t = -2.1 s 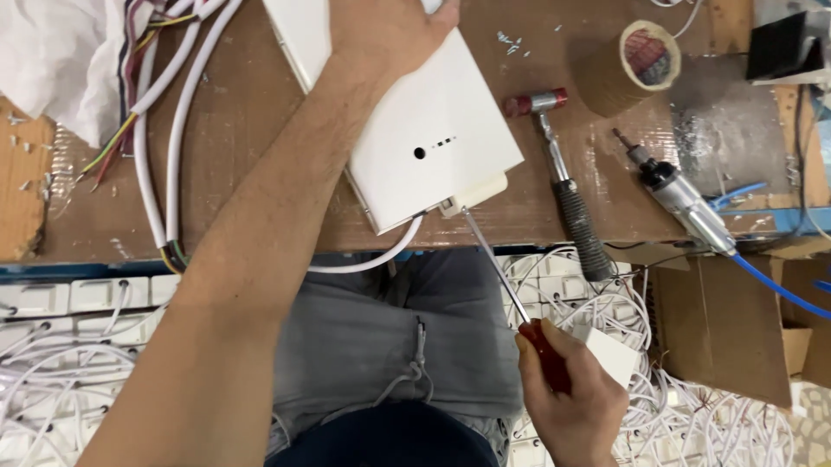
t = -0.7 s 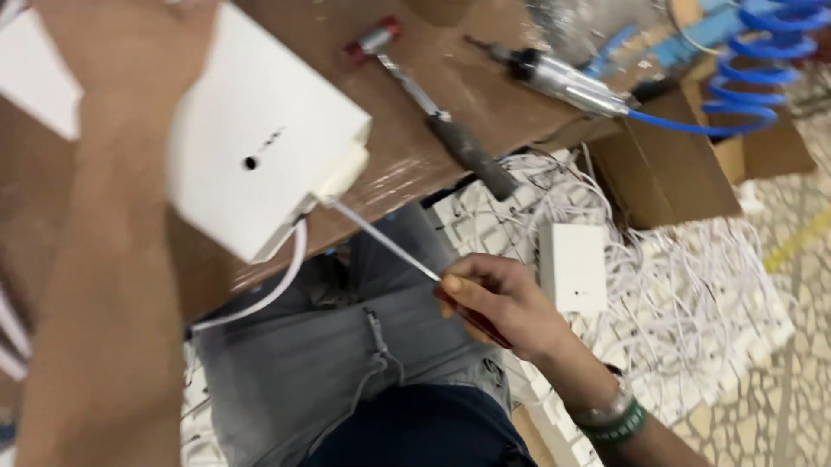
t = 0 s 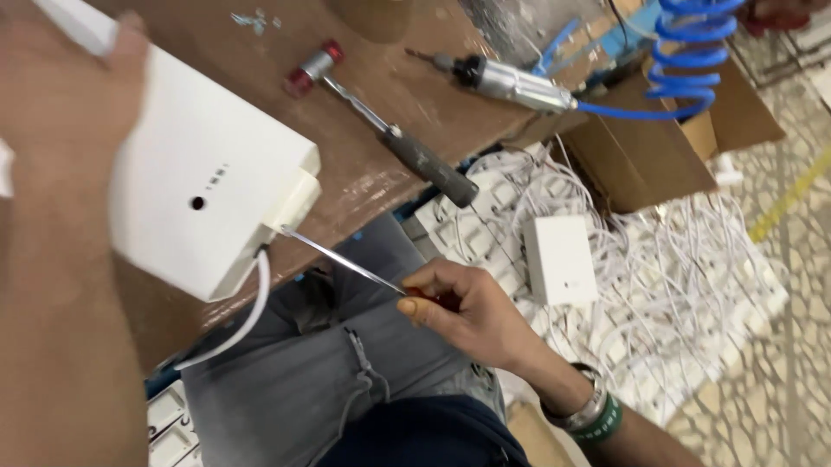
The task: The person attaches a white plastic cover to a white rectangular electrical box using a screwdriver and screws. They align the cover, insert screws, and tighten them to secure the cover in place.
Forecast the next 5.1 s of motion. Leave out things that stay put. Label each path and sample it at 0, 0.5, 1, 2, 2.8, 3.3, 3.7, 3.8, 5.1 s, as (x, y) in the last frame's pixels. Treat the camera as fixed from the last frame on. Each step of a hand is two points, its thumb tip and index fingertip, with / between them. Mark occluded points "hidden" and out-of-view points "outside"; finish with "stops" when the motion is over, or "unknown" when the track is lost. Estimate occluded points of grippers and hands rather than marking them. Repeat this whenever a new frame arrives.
white electrical box with cable: (182, 162) (152, 164) (149, 168) (77, 171) (178, 207) (300, 249) (430, 242) (470, 259) (717, 447)
red-handled screwdriver: (392, 287) (465, 221) (395, 105) (430, 75) stops
left hand: (117, 25)/(39, 27) (113, 36)/(5, 30) (102, 42)/(4, 38) (223, 365)/(163, 350) (223, 309)/(217, 316) unknown
right hand: (402, 312)/(402, 302) (443, 253)/(448, 220) (386, 137)/(383, 109) (286, 351)/(280, 335) (322, 318)/(284, 270) (344, 312)/(351, 342) (534, 389)/(530, 396) (607, 412)/(601, 418) outside

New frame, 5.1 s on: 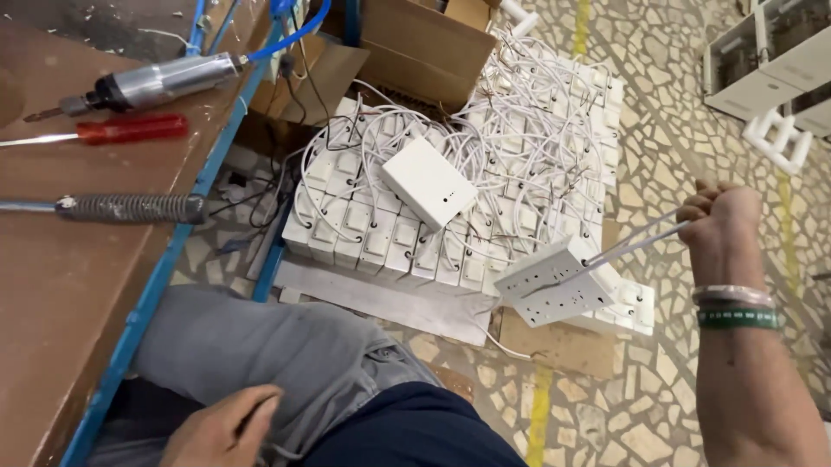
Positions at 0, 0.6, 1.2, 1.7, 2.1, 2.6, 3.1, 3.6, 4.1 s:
white electrical box with cable: (556, 282) (560, 183) (542, 210) (504, 220) stops
left hand: (269, 415)/(274, 393) (206, 438)/(210, 421) (231, 421)/(221, 416) (228, 432)/(220, 420) (225, 432)/(219, 416) (163, 464)/(137, 440) (137, 453)/(141, 430) (157, 437)/(141, 421) (160, 442)/(136, 425)
right hand: (726, 189)/(710, 174) (735, 141)/(707, 125) (623, 266)/(609, 262) (628, 149)/(621, 144) (489, 138)/(486, 140) outside outside outside outside

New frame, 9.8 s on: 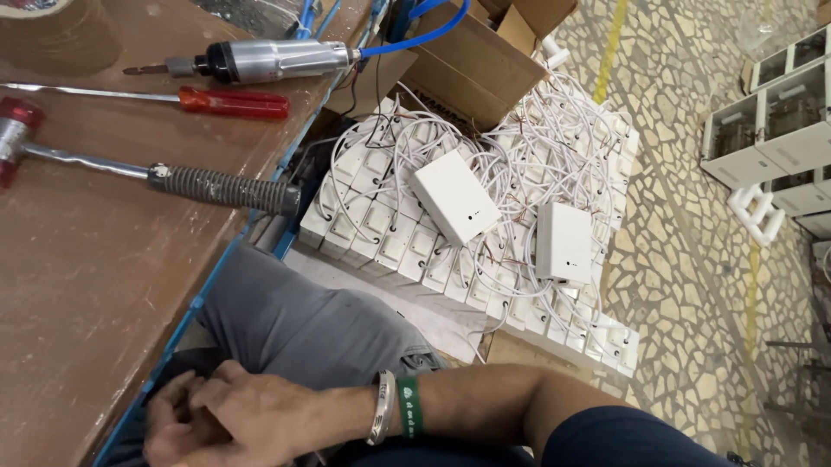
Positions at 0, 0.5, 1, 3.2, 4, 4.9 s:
left hand: (205, 393)/(196, 383) (193, 409)/(190, 385) (229, 425)/(211, 388) unknown
right hand: (202, 462)/(209, 417) outside/(205, 414) outside/(206, 439) outside outside outside

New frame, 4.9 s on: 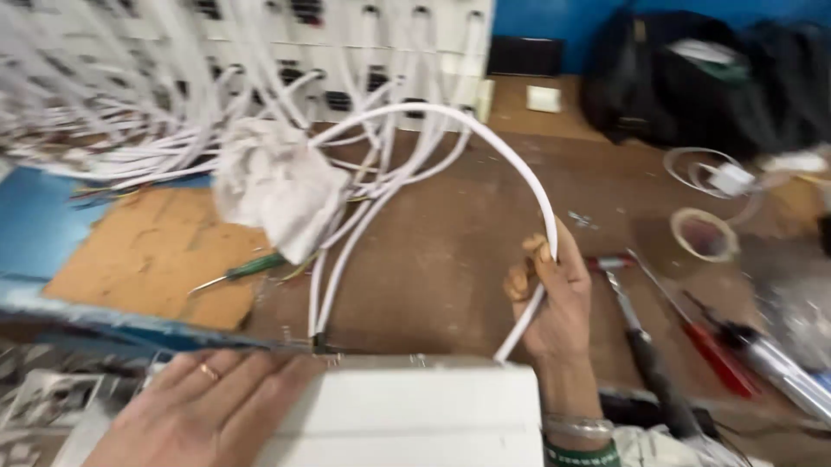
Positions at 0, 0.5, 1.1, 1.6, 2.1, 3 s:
white electrical box with cable: (396, 415) (477, 312) (474, 277) (469, 275) (466, 273) (469, 286)
left hand: (269, 424)/(302, 359) (409, 324)/(429, 253) (427, 251)/(408, 208) (353, 235)/(386, 232) (356, 259)/(380, 237) (355, 262)/(383, 253)
right hand: (543, 256)/(545, 216) (594, 272)/(604, 256) (599, 245)/(564, 235) (584, 255)/(561, 246) (592, 267)/(563, 248) (611, 296)/(572, 267)

